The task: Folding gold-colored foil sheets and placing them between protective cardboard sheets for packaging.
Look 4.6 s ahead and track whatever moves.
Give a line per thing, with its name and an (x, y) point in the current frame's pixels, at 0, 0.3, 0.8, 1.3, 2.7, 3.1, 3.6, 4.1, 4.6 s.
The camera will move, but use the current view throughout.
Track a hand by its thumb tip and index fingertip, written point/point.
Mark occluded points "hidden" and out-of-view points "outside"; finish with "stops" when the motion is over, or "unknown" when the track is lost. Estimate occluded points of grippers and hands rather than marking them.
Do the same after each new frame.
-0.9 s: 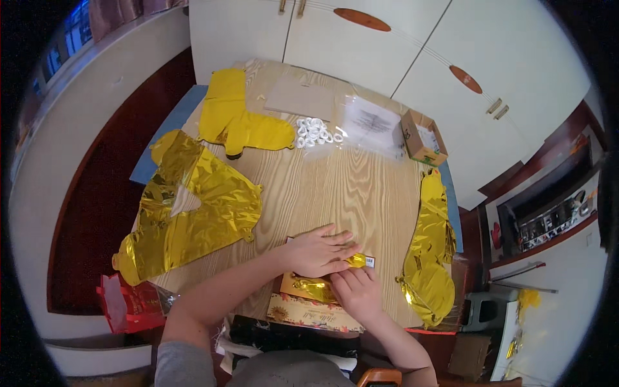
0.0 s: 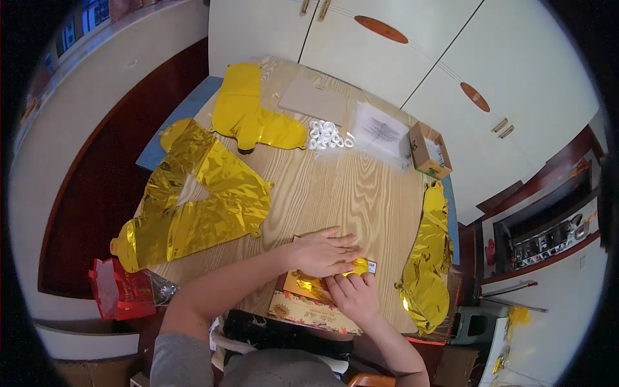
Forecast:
left hand: (348, 270)/(362, 251) (348, 270)/(362, 250) (344, 275)/(361, 256) (338, 281)/(359, 261) unknown
right hand: (332, 287)/(329, 275) (333, 288)/(329, 276) (316, 314)/(327, 290) (320, 331)/(323, 315) (353, 269)/(351, 257) (351, 272)/(354, 254) (340, 282)/(357, 253) (329, 285)/(357, 253) (330, 285)/(357, 253)

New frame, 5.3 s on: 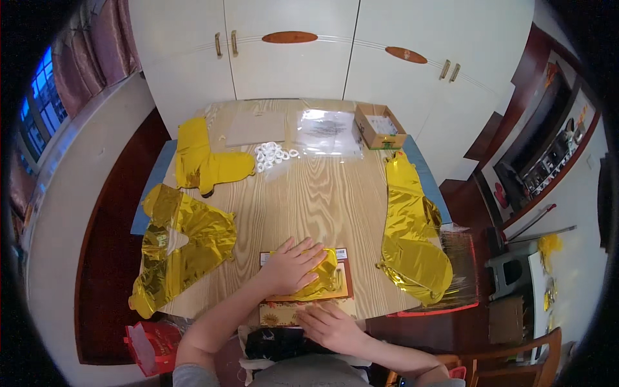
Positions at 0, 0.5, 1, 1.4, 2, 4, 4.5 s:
folded gold foil sheet: (309, 273) (310, 274) (306, 277) (303, 293) (258, 278) (310, 276) (285, 293)
cardboard sheet with FALL print: (306, 298) (329, 326) (396, 316) (425, 293) (335, 276) (309, 283) (294, 294)
left hand: (315, 277)/(323, 252) (318, 279)/(326, 255) (320, 291)/(324, 264) (319, 329)/(326, 292) (243, 293)/(248, 281) (308, 301)/(301, 253) (261, 328)/(251, 312)
right hand: (311, 337)/(304, 319) (346, 361)/(337, 357) (429, 341)/(430, 339) (470, 296)/(473, 286) (368, 267)/(366, 253) (321, 302)/(321, 253) (306, 317)/(295, 269)

